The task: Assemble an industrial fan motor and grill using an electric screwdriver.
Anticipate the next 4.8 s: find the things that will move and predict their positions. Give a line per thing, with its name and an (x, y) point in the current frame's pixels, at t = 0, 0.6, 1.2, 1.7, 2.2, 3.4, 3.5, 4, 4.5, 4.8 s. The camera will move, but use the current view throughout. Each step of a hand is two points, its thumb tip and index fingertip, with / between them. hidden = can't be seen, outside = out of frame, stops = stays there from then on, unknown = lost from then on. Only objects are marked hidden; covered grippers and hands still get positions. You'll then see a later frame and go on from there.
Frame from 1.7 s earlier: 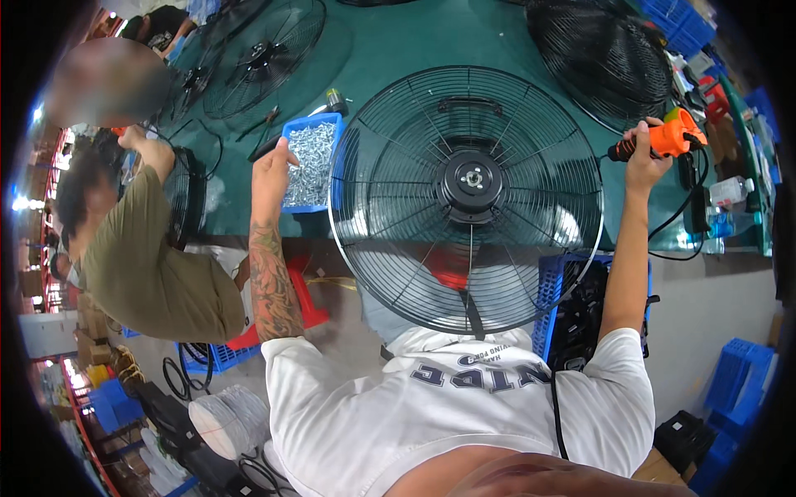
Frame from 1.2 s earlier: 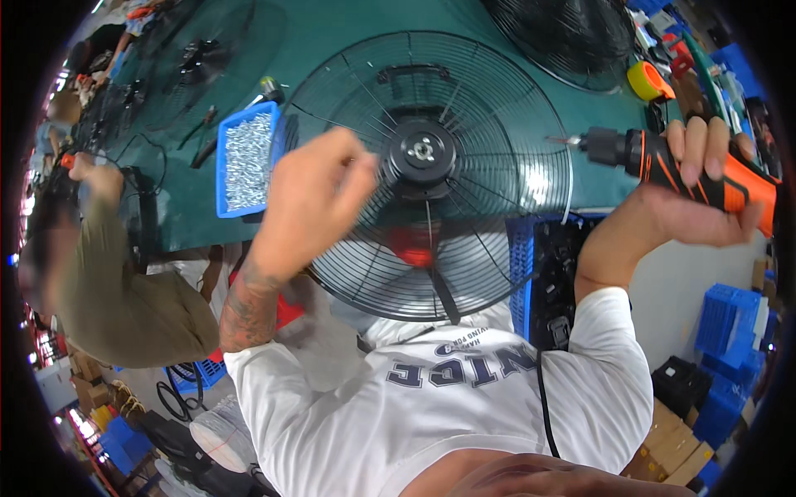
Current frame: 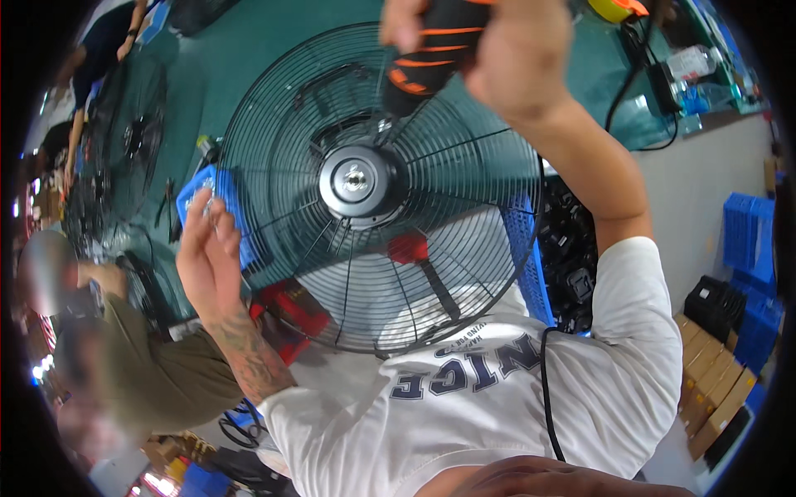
orange and black electric screwdriver: (442, 31) (382, 30) (378, 18) (343, 55) (333, 70) (348, 32) outside (377, 335) (325, 353) (300, 341)
small silver screw: (383, 125) (385, 128) (316, 141) (299, 149) (295, 149) hidden hidden hidden hidden hidden
left hand: (195, 213)/(206, 188) (194, 235)/(201, 224) (225, 217)/(237, 216) (232, 218)/(241, 218) (231, 218)/(242, 221) (195, 233)/(203, 221) (187, 240)/(195, 227) (365, 267)/(362, 259) (362, 263)/(355, 257) (360, 258)/(349, 256)
right hand: outside (317, 37)/(335, 41) (313, 62)/(316, 46) (341, 57)/(329, 37) (347, 61)/(320, 50) (358, 10)/(313, 16) outside outside outside/(254, 433) outside/(224, 394)

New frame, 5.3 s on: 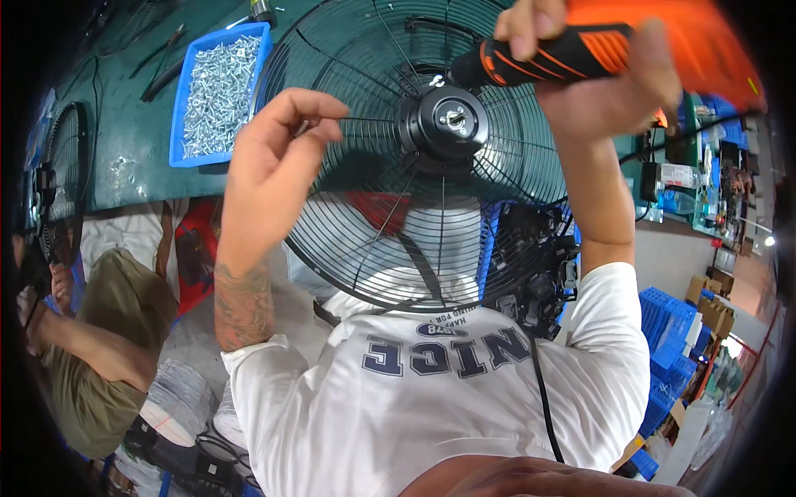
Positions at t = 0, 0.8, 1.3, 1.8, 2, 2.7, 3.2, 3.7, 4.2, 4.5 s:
orange and black electric screwdriver: (597, 52) (527, 10) (516, 6) (471, 1) (608, 63) (613, 230) (582, 198) (531, 146) (527, 142) (519, 116)
small silver screw: (435, 82) (427, 97) (423, 98) (413, 95) (421, 95) stops
small silver screw: hidden hidden (301, 149) (353, 136) (373, 149) (447, 197) (447, 179) (424, 154) stops
small silver screw: hidden hidden hidden hidden hidden hidden hidden (294, 113) (302, 123) (361, 139)
left hand: (331, 127)/(346, 108) (288, 110)/(306, 82) (304, 126)/(325, 114) (353, 143)/(346, 147) (385, 157)/(372, 148) (432, 220)/(421, 202) (362, 161)/(350, 136) (288, 100)/(314, 73) (280, 109)/(307, 85) (336, 128)/(340, 105)
right hand: (708, 69)/outside (580, 7)/outside outside outside (766, 168)/(670, 2) (730, 337)/(749, 227) (675, 332)/(644, 164) (611, 261)/(523, 116) (597, 258)/(503, 116) (606, 180)/(495, 74)

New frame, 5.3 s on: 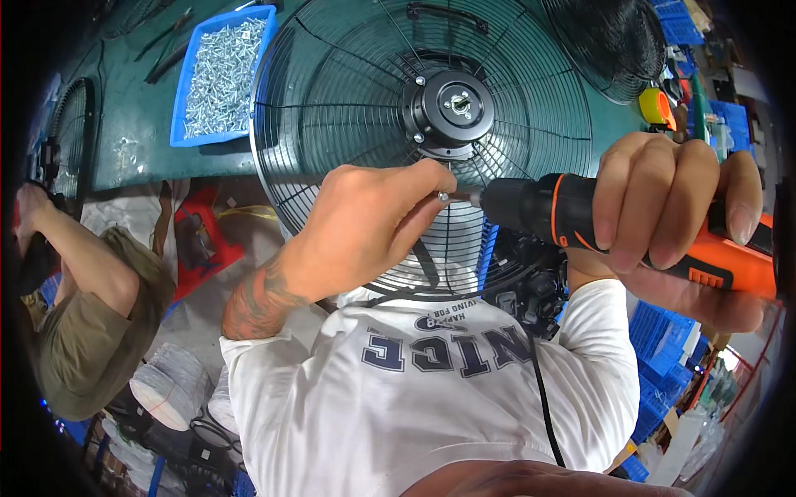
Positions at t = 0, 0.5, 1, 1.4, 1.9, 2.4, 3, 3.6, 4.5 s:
orange and black electric screwdriver: (634, 226) (634, 228) (623, 121) (602, 117) (579, 114) (655, 170) (683, 143) (612, 97) (612, 97)
black wire fan grill with motor: (451, 109) (451, 109) (451, 109) (451, 109) (451, 109) (451, 109) (451, 109) (405, 117) (406, 46)
small silver screw: hidden hidden hidden hidden hidden hidden (438, 98) (401, 94) hidden
small silver screw: (443, 195) (463, 195) (482, 144) (482, 150) (480, 149) (479, 150) (479, 150) (473, 148) hidden
small silver screw: hidden hidden (271, 109) (307, 118) (353, 131) (398, 146) hidden hidden hidden
left hand: (427, 204)/(438, 191) (446, 208)/(447, 171) (267, 80)/(275, 39) (303, 78)/(313, 50) (296, 72)/(339, 59) (393, 151)/(403, 137) (194, 76)/(183, 70) (240, 181)/(262, 149) (213, 134)/(277, 102)
right hand: (718, 354)/(738, 236) (699, 339)/(703, 214) (686, 193)/(619, 89) (676, 224)/(611, 116) (666, 221)/(595, 111) (736, 282)/(719, 155) (708, 181)/(693, 134) (613, 110)/(591, 106) (595, 97)/(571, 94)

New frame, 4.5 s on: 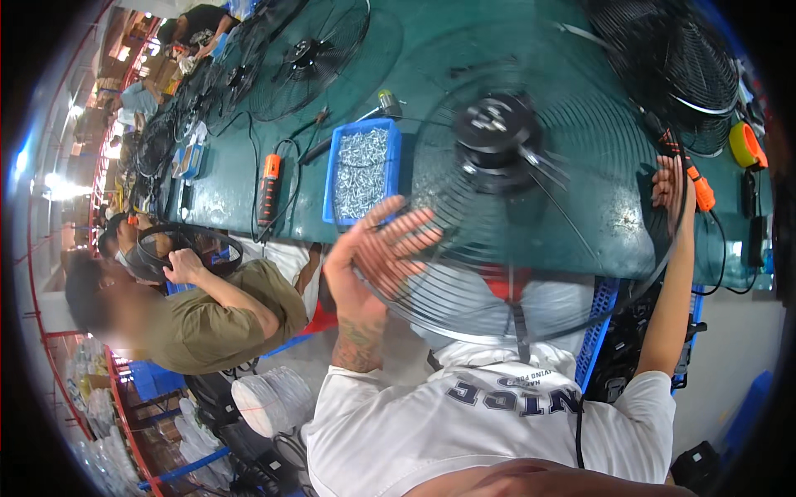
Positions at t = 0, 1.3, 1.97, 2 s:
black wire fan grill with motor: (498, 147) (303, 63) hidden hidden
left hand: (353, 225)/(398, 204) (246, 94)/(268, 94) (523, 225)/(516, 187) (526, 231)/(521, 194)
right hand: (676, 157)/(655, 159) (671, 172)/(662, 171) (658, 180)/(650, 180) (665, 193)/(655, 192)

